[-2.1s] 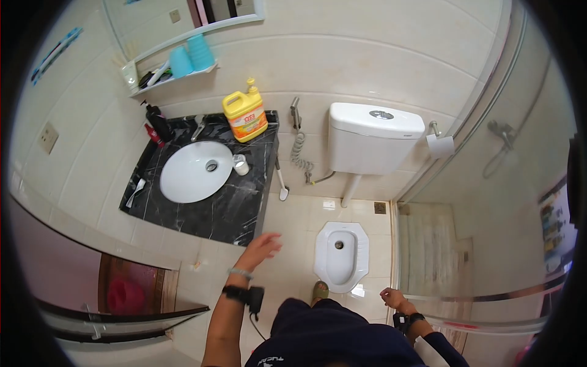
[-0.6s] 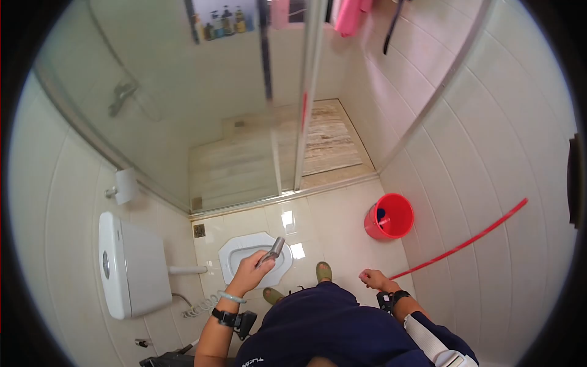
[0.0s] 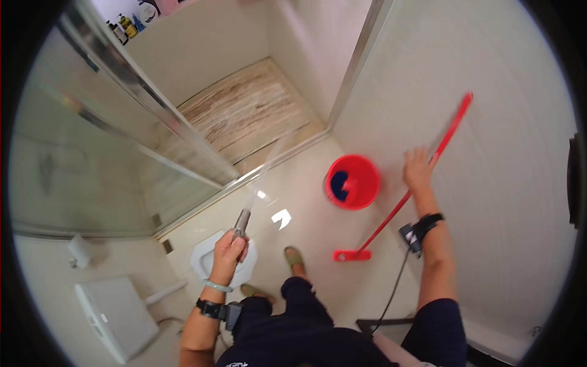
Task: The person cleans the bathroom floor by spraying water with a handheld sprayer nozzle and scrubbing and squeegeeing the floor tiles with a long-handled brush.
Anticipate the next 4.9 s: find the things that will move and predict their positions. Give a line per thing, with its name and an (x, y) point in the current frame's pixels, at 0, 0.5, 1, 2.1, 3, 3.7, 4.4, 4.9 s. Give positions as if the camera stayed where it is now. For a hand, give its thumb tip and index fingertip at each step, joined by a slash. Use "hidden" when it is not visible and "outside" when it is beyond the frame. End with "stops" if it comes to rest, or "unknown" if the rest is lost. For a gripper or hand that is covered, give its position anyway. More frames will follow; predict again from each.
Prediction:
metal handheld sprayer nozzle: (240, 227) (239, 206) (234, 230) (265, 191) (230, 211) (213, 239) (183, 220) (174, 205)
red long-handled floor brush: (409, 194) (320, 215) stops
left hand: (244, 241)/(248, 245) (234, 232)/(249, 230) (228, 232)/(239, 222) (253, 220)/(246, 217) (243, 213)/(234, 215) (223, 216)/(216, 226) (202, 213)/(202, 227) (194, 204)/(201, 217)
right hand: (409, 166)/(410, 156) (375, 288)/(373, 283) (371, 282)/(370, 278) (393, 267)/(392, 263) (375, 281)/(373, 278) (406, 255)/(403, 249) (481, 198)/(478, 188) (482, 203)/(479, 193)

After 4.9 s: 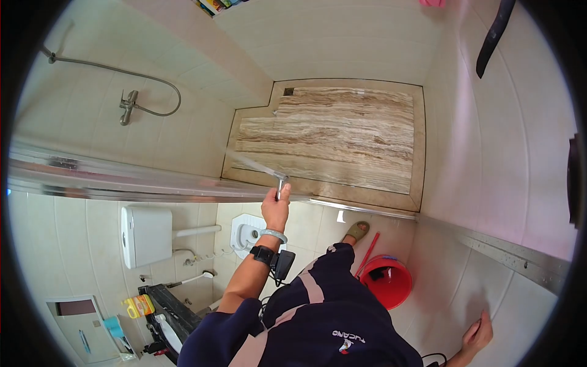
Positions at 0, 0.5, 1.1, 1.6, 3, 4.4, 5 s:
metal handheld sprayer nozzle: (282, 183) (268, 175) (276, 174) (278, 178) (289, 189) (309, 302) (290, 289)
left hand: (288, 186)/(285, 198) (273, 173)/(273, 186) (279, 175)/(280, 187) (282, 180)/(283, 189) (295, 193)/(293, 192) (305, 307)/(300, 306) (286, 294)/(282, 297)
right hand: (482, 322)/(486, 313) (477, 320)/(482, 311) (480, 319)/(481, 313) (480, 317)/(482, 311) (482, 317)/(485, 308) (380, 359)/(381, 355) (352, 335)/(351, 332)

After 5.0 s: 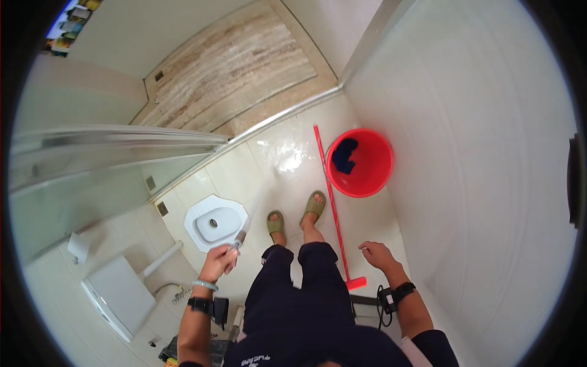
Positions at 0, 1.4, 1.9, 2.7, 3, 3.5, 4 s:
metal handheld sprayer nozzle: (238, 242) (249, 243) (249, 265) (295, 338) (329, 349) (338, 347) (347, 346)
red long-handled floor brush: (333, 209) (324, 206) (405, 316) outside outside outside outside
left hand: (237, 252)/(238, 258) (245, 247)/(247, 250) (245, 272)/(244, 275) (289, 352)/(287, 339) (323, 361)/(317, 351) unknown
right hand: (366, 249)/(362, 247) (330, 224)/(335, 217) (394, 300)/(393, 304) (416, 362)/(411, 364) outside outside outside

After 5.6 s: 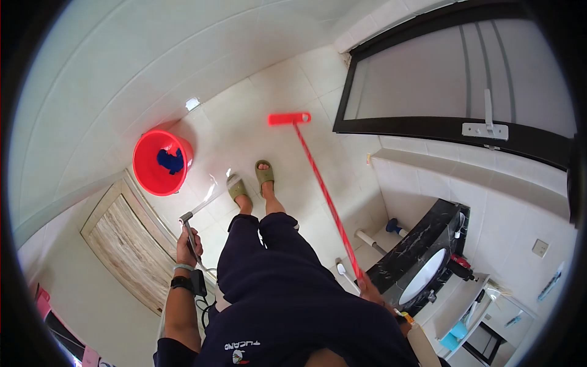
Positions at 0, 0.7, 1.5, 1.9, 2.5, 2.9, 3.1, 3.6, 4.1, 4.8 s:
metal handheld sprayer nozzle: (187, 224) (186, 237) (178, 231) (178, 233) (186, 228) (182, 230) (182, 232) (195, 237) (239, 220) (303, 176)
red long-handled floor brush: (328, 202) (343, 171) (322, 225) (358, 170) (338, 202) (330, 215) (332, 178) (247, 107) (186, 150) (211, 187)
left hand: (181, 227)/(194, 233) (182, 239)/(195, 243) (173, 235)/(187, 236) (172, 238)/(188, 238) (180, 231)/(194, 233) (179, 235)/(192, 235) (181, 236)/(192, 236) (199, 239)/(207, 235) (240, 218)/(250, 219) (302, 174)/(315, 177)
right hand: (359, 280)/(361, 270) (369, 238)/(373, 227) (364, 303)/(366, 294) (380, 227)/(380, 218) (371, 280)/(374, 270) (374, 292)/(378, 281) (386, 268)/(390, 253) (364, 94)/(348, 82) (212, 69)/(201, 78) (158, 117)/(159, 130)

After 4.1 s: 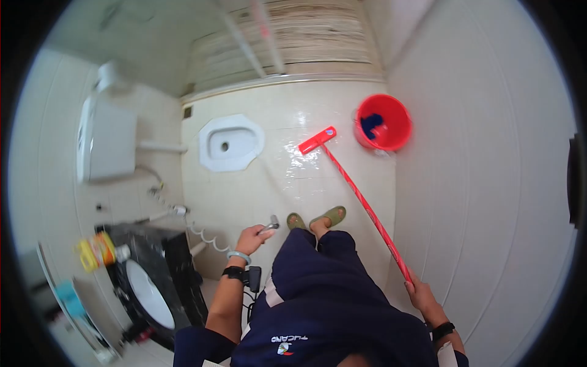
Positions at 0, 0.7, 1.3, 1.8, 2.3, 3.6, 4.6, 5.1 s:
metal handheld sprayer nozzle: (271, 225) (281, 283) (264, 285) (258, 267) (251, 267) (233, 238) (233, 238) (228, 231)
red long-handled floor brush: (366, 206) (317, 200) (302, 196) (307, 188) (283, 186) (335, 193) (296, 187) (286, 179)
left hand: (272, 231)/(267, 235) (283, 286)/(275, 290) (267, 287)/(260, 292) (261, 270)/(255, 274) (255, 270)/(249, 277) (237, 240)/(235, 246) (236, 240)/(236, 243) (232, 234)/(234, 238)
right hand: (408, 287)/(410, 269) (413, 219)/(402, 205) (391, 182)/(375, 172) (404, 189)/(390, 176) (369, 184)/(355, 173) (435, 208)/(426, 197) (388, 199)/(379, 186) (374, 183)/(363, 172)

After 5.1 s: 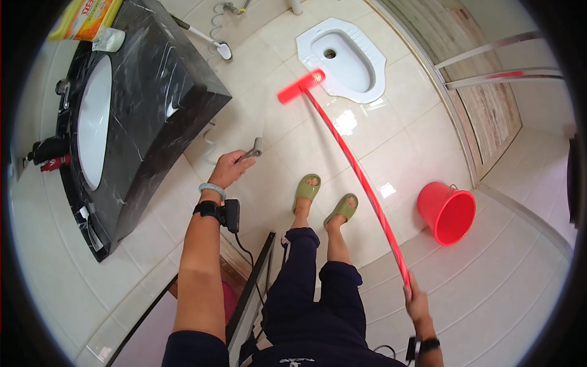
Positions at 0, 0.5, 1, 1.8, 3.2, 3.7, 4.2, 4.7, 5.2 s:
metal handheld sprayer nozzle: (252, 150) (241, 139) (238, 109) (273, 86) (403, 83) (344, 221) (312, 240) (296, 230) (189, 227)
red long-handled floor brush: (360, 174) (373, 231) (365, 213) (385, 206) (405, 244) (424, 220) (399, 242) (393, 240) (376, 235)
left hand: (253, 160)/(250, 165) (242, 147)/(246, 154) (242, 118)/(250, 123) (279, 101)/(277, 105) (401, 96)/(382, 109) (345, 232)/(324, 224) (315, 255)/(299, 246) (297, 242)/(285, 234) (182, 228)/(196, 225)
right hand: (405, 288)/(412, 271) (395, 345)/(403, 331) (388, 335)/(394, 322) (392, 331)/(401, 313) (373, 349)/(386, 337) (405, 327)/(414, 315) (404, 348)/(412, 337) (408, 346)/(416, 334) (401, 343)/(407, 330)

